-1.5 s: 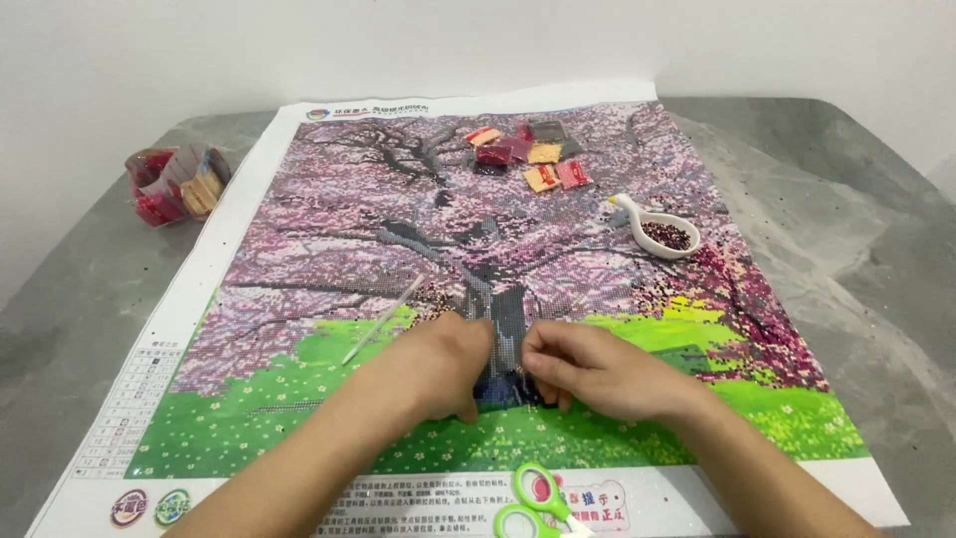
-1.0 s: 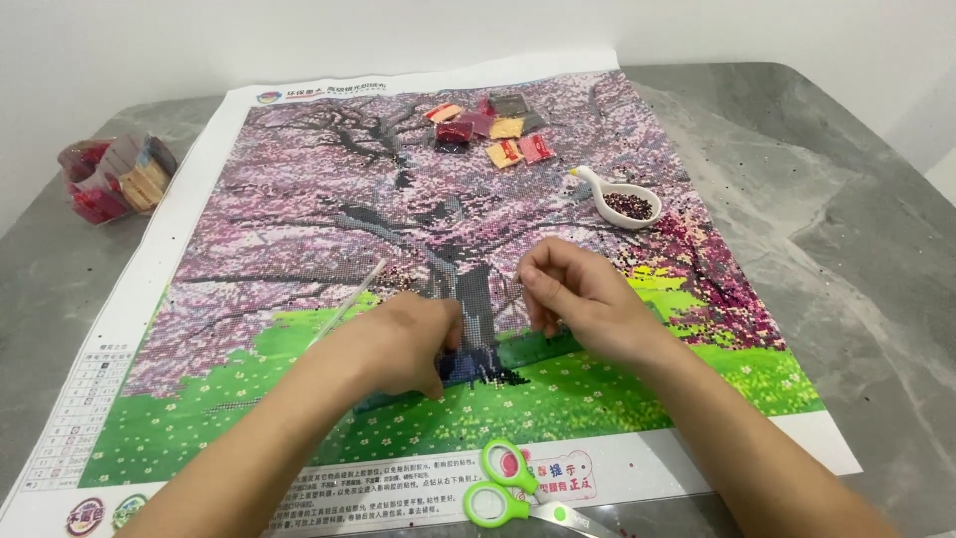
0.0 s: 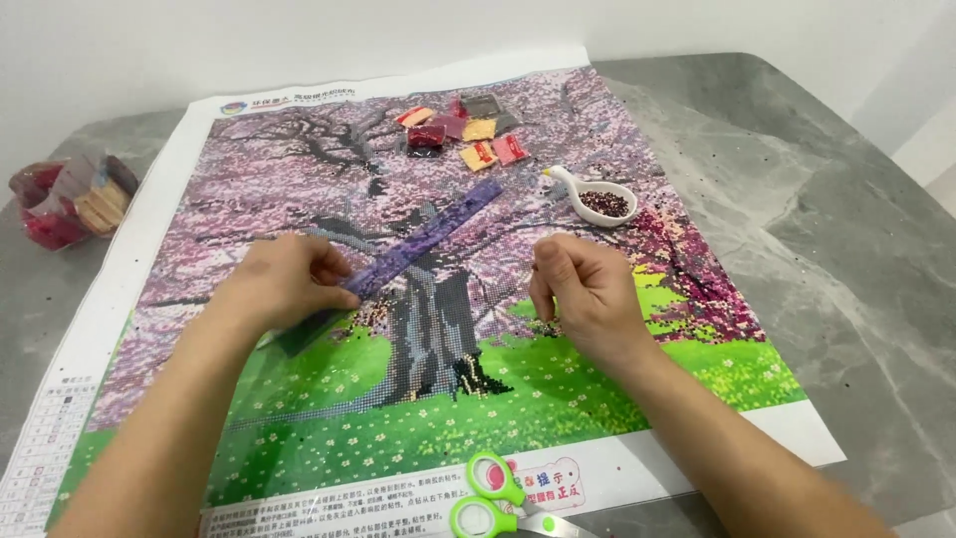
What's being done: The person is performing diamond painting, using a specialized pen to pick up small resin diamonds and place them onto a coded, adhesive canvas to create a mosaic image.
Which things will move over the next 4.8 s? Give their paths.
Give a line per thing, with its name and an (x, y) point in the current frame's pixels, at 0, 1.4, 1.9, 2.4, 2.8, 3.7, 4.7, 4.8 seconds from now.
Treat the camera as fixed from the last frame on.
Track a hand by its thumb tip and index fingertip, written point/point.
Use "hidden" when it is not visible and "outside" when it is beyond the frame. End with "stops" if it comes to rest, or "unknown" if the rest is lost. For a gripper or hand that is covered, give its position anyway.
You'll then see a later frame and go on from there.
translucent purple ruler: (391, 266) (317, 253) stops
white diamond painting pen: (323, 316) (323, 316) (318, 271) (313, 226) (374, 250) (379, 226) (382, 236) (369, 232)
left hand: (352, 302)/(346, 276) (289, 295)/(286, 264) (329, 317)/(327, 298) (342, 270)/(362, 258) (378, 249)/(380, 240) (393, 224)/(380, 212) (401, 234)/(390, 226) (389, 230)/(378, 221)
right hand: (543, 235)/(536, 295) (502, 270)/(495, 261) (499, 239)/(490, 230) (455, 237)/(450, 224) (443, 246)/(437, 238) (446, 249)/(448, 243) (452, 236)/(456, 248) (451, 240)/(454, 251)

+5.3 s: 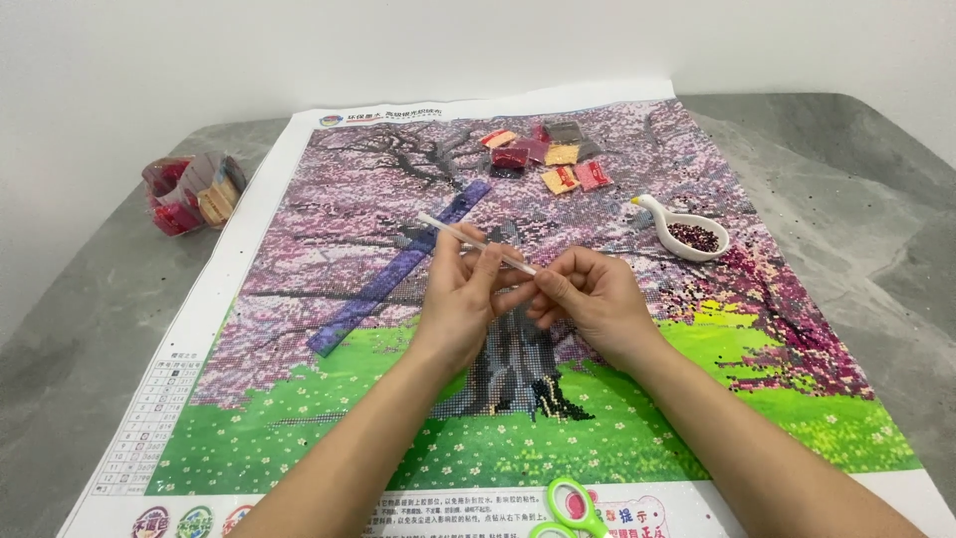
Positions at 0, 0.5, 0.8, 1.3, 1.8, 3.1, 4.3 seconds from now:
white diamond painting pen: (480, 245) (519, 264) (747, 515) outside outside outside (697, 455)
left hand: (490, 245)/(478, 234) (534, 268)/(528, 249) outside/(746, 535) outside outside outside (717, 468)/(701, 457)
right hand: (537, 273)/(538, 286) (586, 229)/(584, 244) (576, 248)/(580, 251) (566, 256)/(571, 256) (563, 260)/(563, 252) stops

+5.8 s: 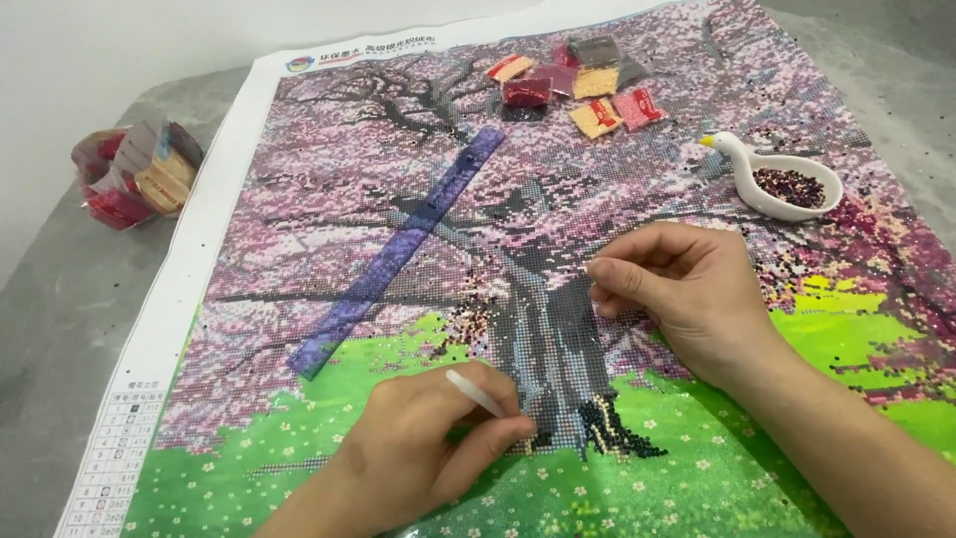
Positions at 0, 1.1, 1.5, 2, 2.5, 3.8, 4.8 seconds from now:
white diamond painting pen: (490, 407) (487, 379) (488, 370) (486, 366) (482, 365) (500, 387) (522, 417)
left hand: (527, 431)/(505, 422) (524, 408)/(502, 405) (525, 398)/(505, 398) (524, 396)/(507, 394) (519, 391)/(503, 393) (537, 416)/(511, 418) (563, 449)/(563, 412)
right hand: (594, 272)/(594, 264) (590, 274)/(591, 264) (589, 272)/(590, 263) (589, 270)/(589, 263) (586, 272)/(587, 263) (628, 250)/(624, 242) (640, 234)/(629, 245)

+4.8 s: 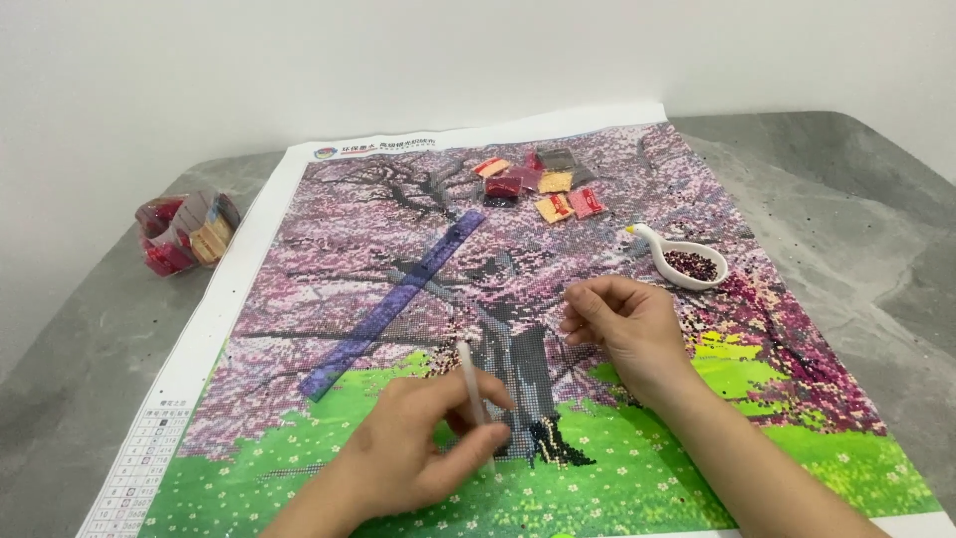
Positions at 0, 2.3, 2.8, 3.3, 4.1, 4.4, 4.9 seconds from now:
white diamond painting pen: (478, 409) hidden hidden hidden (435, 249) (436, 250) (428, 235)
left hand: (505, 431)/(506, 408) (726, 429)/(730, 412) unknown
right hand: (572, 292)/(566, 301) (540, 281)/(537, 318) (539, 275)/(536, 309) (541, 292)/(537, 275) (495, 264)/(498, 249) (489, 268)/(491, 252) (490, 254)/(487, 250)

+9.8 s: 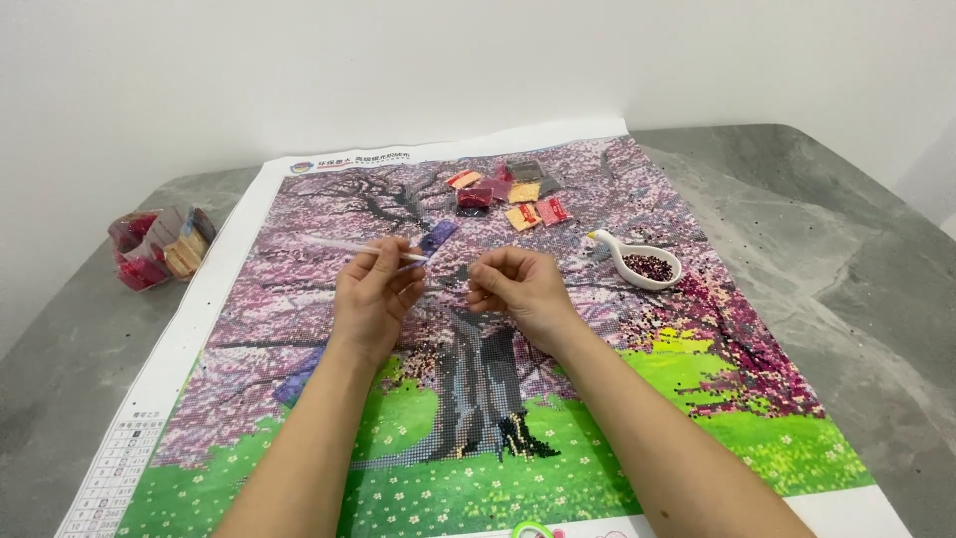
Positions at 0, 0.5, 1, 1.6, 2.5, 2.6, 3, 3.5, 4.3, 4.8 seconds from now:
white diamond painting pen: (367, 250) (388, 257) (396, 260) (409, 267) (287, 263) (284, 259) (309, 257) (408, 267) stops
left hand: (387, 242)/(405, 246) (406, 252)/(425, 257) (428, 258)/(441, 260) (442, 263)/(452, 264) (319, 230)/(329, 227) (295, 233)/(301, 228) (315, 234)/(333, 221) (415, 252)/(447, 248) (422, 252)/(458, 262) (421, 253)/(454, 266)
right hand: (472, 267)/(470, 269) (475, 258)/(474, 275) (482, 247)/(480, 283) (456, 284)/(470, 283) (516, 235)/(508, 225) (541, 225)/(528, 217) (518, 237)/(521, 230) (483, 261)/(472, 251) (476, 273)/(467, 265) (469, 287)/(471, 278)

